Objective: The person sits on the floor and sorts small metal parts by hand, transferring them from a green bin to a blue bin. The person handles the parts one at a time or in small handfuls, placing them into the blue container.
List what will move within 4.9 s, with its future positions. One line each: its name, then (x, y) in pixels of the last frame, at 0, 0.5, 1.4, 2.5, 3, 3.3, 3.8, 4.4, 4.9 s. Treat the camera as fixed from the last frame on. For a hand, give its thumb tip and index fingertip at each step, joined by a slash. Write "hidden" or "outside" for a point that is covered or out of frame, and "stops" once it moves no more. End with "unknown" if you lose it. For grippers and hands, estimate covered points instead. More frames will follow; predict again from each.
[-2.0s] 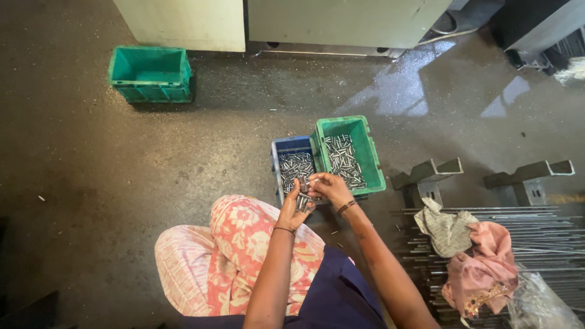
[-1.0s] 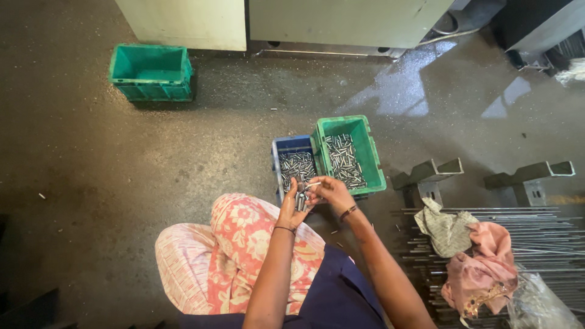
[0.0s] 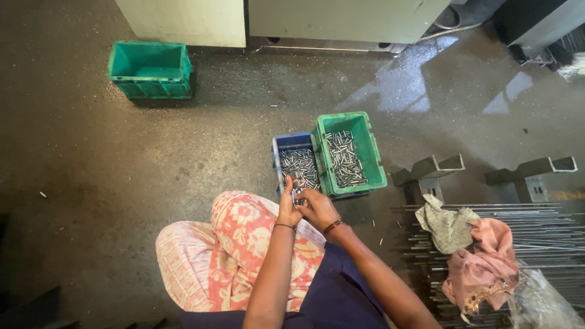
right hand: (298, 207)/(298, 197) (313, 183)/(308, 180) (302, 206)/(308, 200) (316, 178)/(315, 188) (312, 184)/(307, 181) (308, 183)/(304, 180) (316, 178)/(309, 179) (315, 180)/(306, 183) (305, 185)/(306, 178)

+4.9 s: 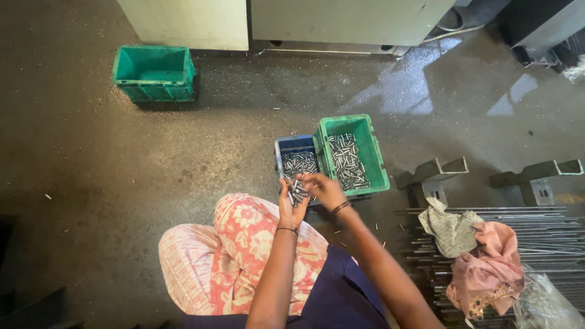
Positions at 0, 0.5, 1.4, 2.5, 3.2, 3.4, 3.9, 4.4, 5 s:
left hand: (280, 180)/(294, 177) (287, 179)/(300, 178) (283, 179)/(300, 179) (289, 179)/(308, 177) (289, 180)/(308, 176) (290, 179)/(312, 175) (293, 179)/(309, 182) (295, 180)/(315, 179) (287, 178)/(306, 173)
right hand: (307, 187)/(308, 180) (306, 185)/(303, 182) (309, 197)/(311, 189) (306, 187)/(309, 183) (309, 192)/(308, 183) (317, 180)/(314, 181) (316, 178)/(310, 181) (310, 187)/(307, 186) (310, 190)/(311, 188)

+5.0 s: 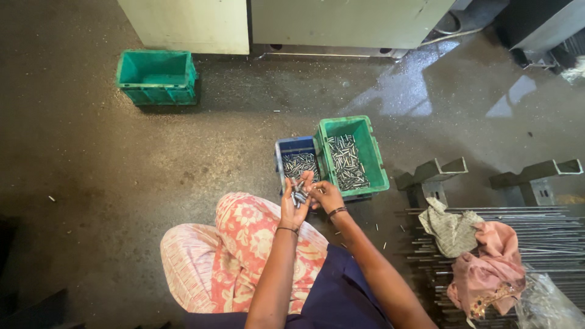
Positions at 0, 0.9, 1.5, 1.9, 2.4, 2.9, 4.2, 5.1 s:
right hand: (309, 190)/(311, 188) (311, 184)/(307, 179) (309, 187)/(306, 182) (309, 186)/(306, 183) (305, 198)/(307, 199) (307, 187)/(304, 184) (299, 199)/(304, 194) (308, 194)/(308, 190)

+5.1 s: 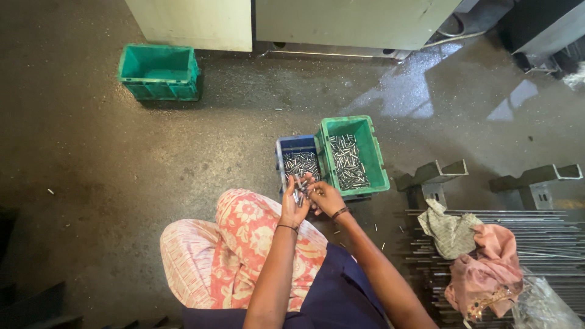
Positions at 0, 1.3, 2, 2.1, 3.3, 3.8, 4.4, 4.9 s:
right hand: (310, 194)/(310, 190) (311, 185)/(307, 182) (312, 187)/(308, 180) (311, 187)/(308, 181) (314, 188)/(313, 185) (337, 212)/(334, 207) (314, 188)/(308, 185) (311, 186)/(306, 183)

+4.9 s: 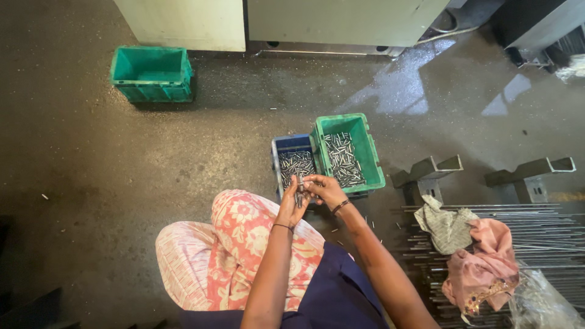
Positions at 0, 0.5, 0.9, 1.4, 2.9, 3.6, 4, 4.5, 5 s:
handful of small metal pins: (299, 196) (295, 194) (292, 192) (295, 186) (267, 134) (277, 155) (278, 151) (267, 149) (267, 175)
small bunch of metal pins: hidden hidden hidden hidden hidden hidden hidden (299, 176) (311, 160)
left hand: (293, 178)/(306, 181) (288, 175)/(307, 171) (282, 173)/(301, 166) (290, 168)/(307, 169) (262, 122)/(269, 127) (270, 147)/(277, 153) (271, 143)/(277, 149) (261, 137)/(269, 143) (261, 156)/(268, 154)
right hand: (307, 184)/(302, 181) (307, 182)/(309, 185) (305, 181)/(304, 181) (304, 179)/(305, 177) (289, 188)/(287, 180) (287, 181)/(292, 178) (291, 188)/(294, 182) (297, 177)/(297, 176) (303, 161)/(304, 159)

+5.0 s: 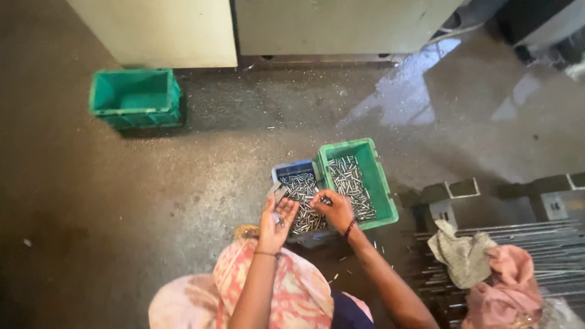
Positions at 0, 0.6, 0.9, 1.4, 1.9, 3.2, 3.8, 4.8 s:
handful of small metal pins: (278, 218) (303, 240) (301, 235) (304, 233) (305, 235) (300, 229) (305, 233) (298, 231)
small bunch of metal pins: (324, 200) (301, 239) hidden hidden hidden hidden hidden hidden
left hand: (270, 197)/(277, 193) (299, 221)/(306, 220) (297, 216)/(306, 220) (298, 215)/(306, 221) (298, 216)/(307, 223) (288, 212)/(299, 216) (295, 213)/(312, 221) (289, 214)/(306, 212)
right hand: (316, 202)/(317, 200) (302, 248)/(300, 246) (308, 245)/(301, 243) (316, 224)/(314, 214) (319, 219)/(315, 215) (296, 228)/(303, 224) (315, 223)/(311, 219) (312, 224)/(311, 219)

